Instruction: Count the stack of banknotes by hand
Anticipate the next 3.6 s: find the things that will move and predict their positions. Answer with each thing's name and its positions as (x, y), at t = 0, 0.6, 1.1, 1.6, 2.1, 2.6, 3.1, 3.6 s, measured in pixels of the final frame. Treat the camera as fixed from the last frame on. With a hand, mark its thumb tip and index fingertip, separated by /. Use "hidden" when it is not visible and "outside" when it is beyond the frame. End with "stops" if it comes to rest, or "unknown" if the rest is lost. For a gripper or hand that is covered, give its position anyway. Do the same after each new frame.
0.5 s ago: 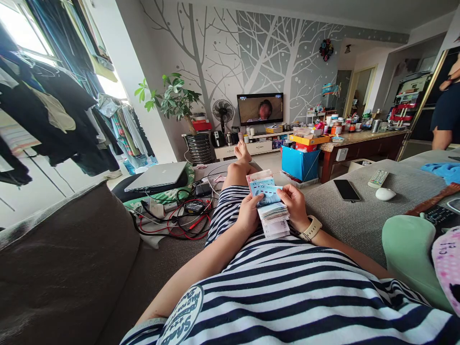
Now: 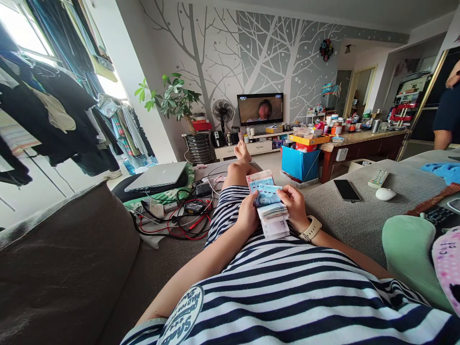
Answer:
stack of banknotes: (268, 202) (267, 204) (265, 206) (262, 208) (260, 211) stops
left hand: (261, 190)/(263, 192) (259, 192)/(261, 193) (258, 194)/(260, 194) (261, 200)/(259, 198) (256, 199)/(255, 201) (251, 198)/(254, 199) (250, 199)/(251, 201) (250, 201)/(250, 203)
right hand: (277, 190)/(282, 199) (276, 192)/(280, 200) (276, 192)/(277, 202) (270, 196)/(276, 199) (270, 197)/(273, 205) (268, 199)/(272, 207) stops

